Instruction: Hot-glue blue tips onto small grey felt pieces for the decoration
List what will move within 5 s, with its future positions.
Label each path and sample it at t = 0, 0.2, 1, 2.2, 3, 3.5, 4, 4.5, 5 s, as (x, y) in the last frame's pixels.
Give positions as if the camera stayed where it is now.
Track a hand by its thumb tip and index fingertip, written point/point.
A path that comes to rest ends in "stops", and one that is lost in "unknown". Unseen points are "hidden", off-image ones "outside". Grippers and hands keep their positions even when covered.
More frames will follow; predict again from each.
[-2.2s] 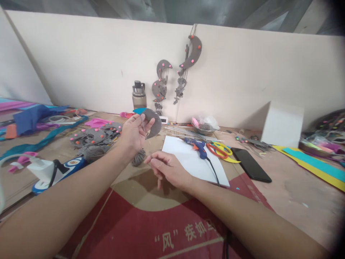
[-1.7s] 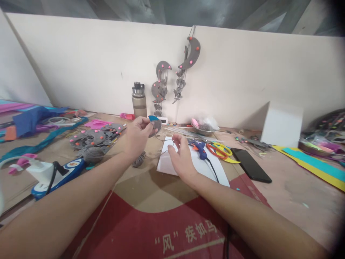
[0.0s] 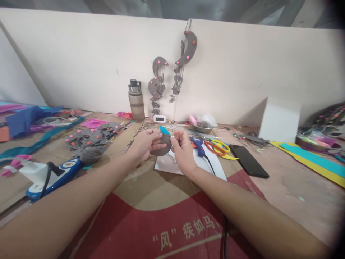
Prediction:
grey felt piece with blue tip and yarn string: (162, 143) (162, 143) (163, 143) (163, 144) (164, 144) (164, 143) (163, 140) (161, 135) (165, 136)

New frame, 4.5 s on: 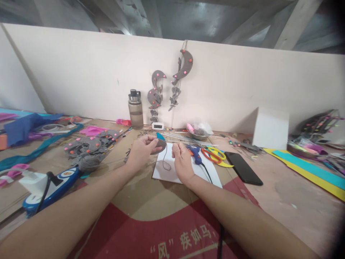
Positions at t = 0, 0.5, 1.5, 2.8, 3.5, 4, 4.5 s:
grey felt piece with blue tip and yarn string: (159, 144) (163, 145) (153, 141) (155, 142) (156, 139) (149, 136) (148, 134)
blue hot glue gun: (195, 153) (195, 153) (195, 153) (195, 153) (195, 153) (192, 150) (191, 143)
left hand: (160, 139)/(158, 141) (163, 146)/(163, 145) (153, 135)/(152, 137) (156, 138)/(154, 140) (156, 138)/(154, 138) (148, 131)/(147, 133) (148, 129)/(147, 130)
right hand: (175, 144)/(175, 154) (170, 146)/(171, 147) (173, 145)/(171, 149) (170, 148)/(171, 150) (159, 155)/(158, 159) (191, 145)/(197, 145) (191, 150)/(192, 149)

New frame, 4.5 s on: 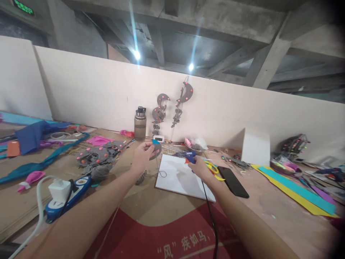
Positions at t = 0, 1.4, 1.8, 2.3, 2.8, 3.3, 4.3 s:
blue hot glue gun: (190, 158) (169, 151) (170, 150) (171, 150) (180, 152) (182, 156) (186, 163)
right hand: (189, 164)/(190, 163) (169, 160)/(166, 152) (169, 159)/(167, 153) (171, 159)/(169, 154) (176, 158)/(176, 157) (172, 154)/(174, 155) (167, 147)/(166, 148)

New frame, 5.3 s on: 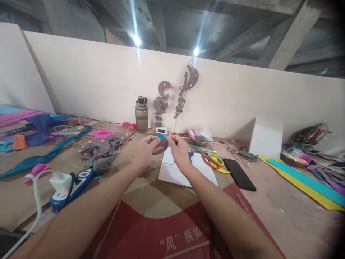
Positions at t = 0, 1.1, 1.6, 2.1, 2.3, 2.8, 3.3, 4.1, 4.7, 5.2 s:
grey felt piece with blue tip and yarn string: (161, 143) (162, 151) (167, 157) stops
left hand: (162, 139)/(161, 140) (164, 145)/(162, 146) (169, 152)/(167, 152) (174, 156)/(173, 155) (173, 156)/(172, 156) (171, 154)/(169, 155) (171, 154)/(170, 156) (171, 155)/(170, 155) (172, 155)/(169, 155) (174, 162)/(169, 152)
right hand: (169, 138)/(167, 142) (167, 144)/(169, 148) (174, 153)/(173, 155) stops

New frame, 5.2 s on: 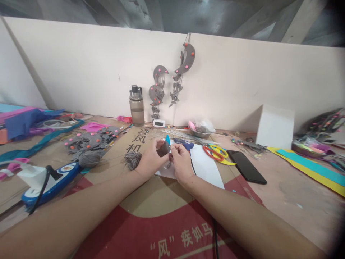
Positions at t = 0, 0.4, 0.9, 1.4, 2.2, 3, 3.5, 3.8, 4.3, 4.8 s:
left hand: (170, 153)/(164, 143) (170, 153)/(164, 142) (171, 154)/(166, 144) (170, 153)/(166, 145) (169, 148)/(164, 143) (169, 147)/(166, 143) (168, 145)/(167, 143) (167, 142)/(163, 141) (167, 144)/(164, 142) (170, 147)/(168, 146)

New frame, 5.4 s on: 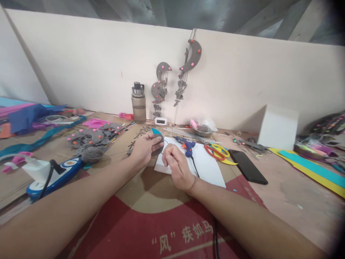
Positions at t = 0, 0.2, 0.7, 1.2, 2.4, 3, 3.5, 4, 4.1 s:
grey felt piece with blue tip and yarn string: (157, 140) (157, 140) (167, 143) (165, 144) (169, 146) (166, 143) (157, 135) stops
left hand: (163, 137)/(158, 137) (161, 138)/(158, 136) (171, 144)/(167, 138) (171, 144)/(164, 138) (171, 141)/(168, 142) (167, 138)/(164, 139) (156, 130)/(153, 132) stops
right hand: (168, 154)/(167, 163) (169, 152)/(170, 163) (175, 140)/(172, 138) (173, 141)/(170, 141) (172, 143)/(171, 145) (170, 144)/(169, 145) (162, 148)/(160, 153) (184, 150)/(192, 148) (184, 151)/(191, 148)

